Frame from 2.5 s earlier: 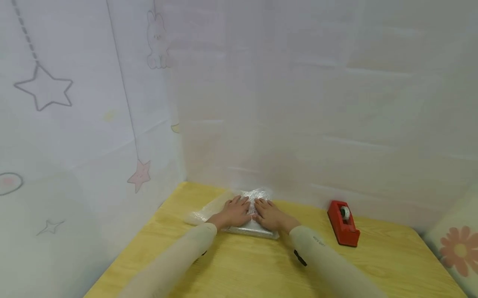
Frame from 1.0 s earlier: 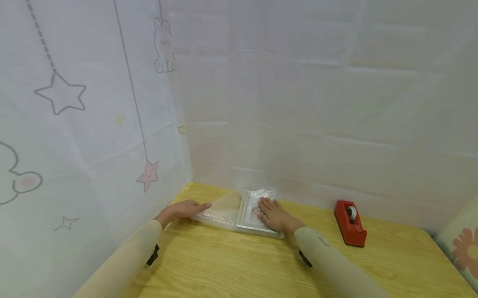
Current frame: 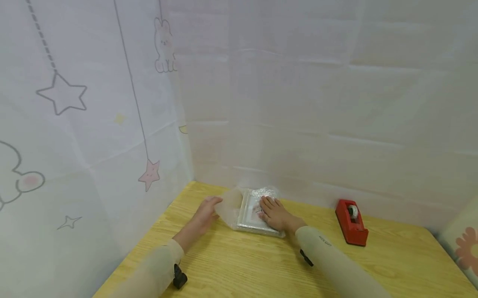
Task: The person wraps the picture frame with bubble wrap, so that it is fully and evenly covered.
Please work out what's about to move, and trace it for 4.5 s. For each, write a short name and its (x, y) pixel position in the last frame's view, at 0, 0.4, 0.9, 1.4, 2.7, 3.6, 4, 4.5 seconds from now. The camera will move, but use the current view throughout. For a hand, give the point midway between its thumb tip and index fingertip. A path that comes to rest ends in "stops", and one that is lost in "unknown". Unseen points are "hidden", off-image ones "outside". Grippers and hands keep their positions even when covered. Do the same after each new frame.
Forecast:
clear bubble wrap sheet: (251, 211) (255, 211) (259, 210) (262, 211) (259, 210) stops
left hand: (218, 199) (231, 197) (243, 199) (254, 211) (270, 219) (270, 221) stops
right hand: (254, 207) (254, 207) (254, 207) (255, 204) (257, 199) (255, 204) (260, 200) (311, 195)

